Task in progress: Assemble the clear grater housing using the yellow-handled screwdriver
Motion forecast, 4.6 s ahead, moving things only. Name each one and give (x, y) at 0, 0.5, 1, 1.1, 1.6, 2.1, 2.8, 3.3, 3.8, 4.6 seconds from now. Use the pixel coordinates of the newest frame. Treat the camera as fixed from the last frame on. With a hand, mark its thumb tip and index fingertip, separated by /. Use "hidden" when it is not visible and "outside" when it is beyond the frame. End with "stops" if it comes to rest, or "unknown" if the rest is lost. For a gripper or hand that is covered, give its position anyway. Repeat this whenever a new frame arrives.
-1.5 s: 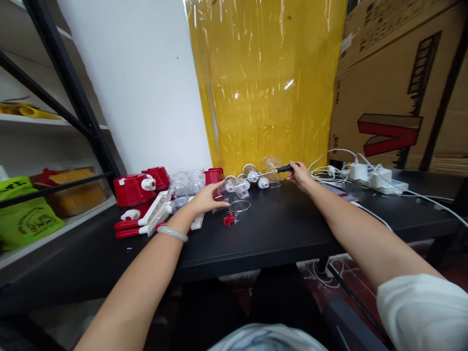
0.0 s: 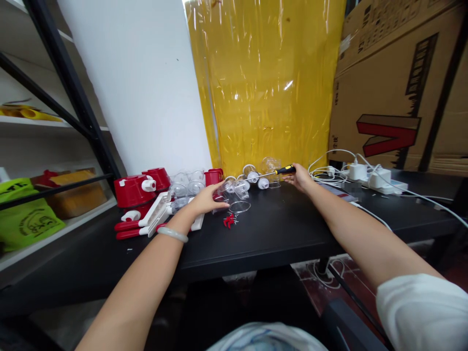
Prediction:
yellow and black screwdriver: (279, 171) (281, 171) (283, 170) (284, 170) (277, 181) (272, 182) (273, 181) (277, 174) stops
left hand: (229, 206)/(227, 181) (229, 206)/(226, 181) (229, 206)/(227, 181) (229, 206)/(227, 181) (230, 204)/(226, 177) (236, 200)/(238, 181) (237, 200)/(240, 186) (241, 206)/(236, 200) (238, 199)/(236, 199) (237, 197)/(235, 198)
right hand: (292, 165)/(289, 167) (295, 163)/(291, 166) (298, 162)/(293, 166) (300, 162)/(295, 165) (286, 164)/(286, 169) (279, 168)/(279, 172) (281, 166)/(281, 170) (289, 160)/(289, 164) stops

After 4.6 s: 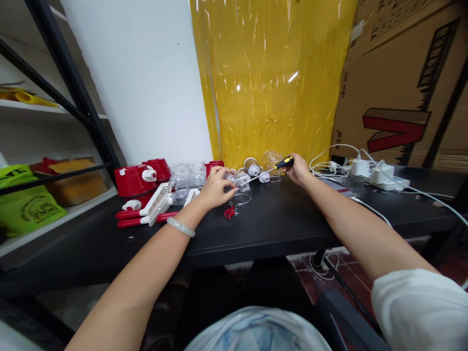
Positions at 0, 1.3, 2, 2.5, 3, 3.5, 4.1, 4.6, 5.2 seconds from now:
yellow and black screwdriver: (278, 166) (290, 163) (288, 164) (287, 164) (287, 164) stops
left hand: (237, 189)/(235, 190) (233, 190)/(227, 173) stops
right hand: (291, 154)/(291, 156) (308, 150)/(307, 157) (303, 153)/(303, 158) (303, 155)/(302, 158) (300, 155)/(299, 158) (300, 153)/(297, 158) stops

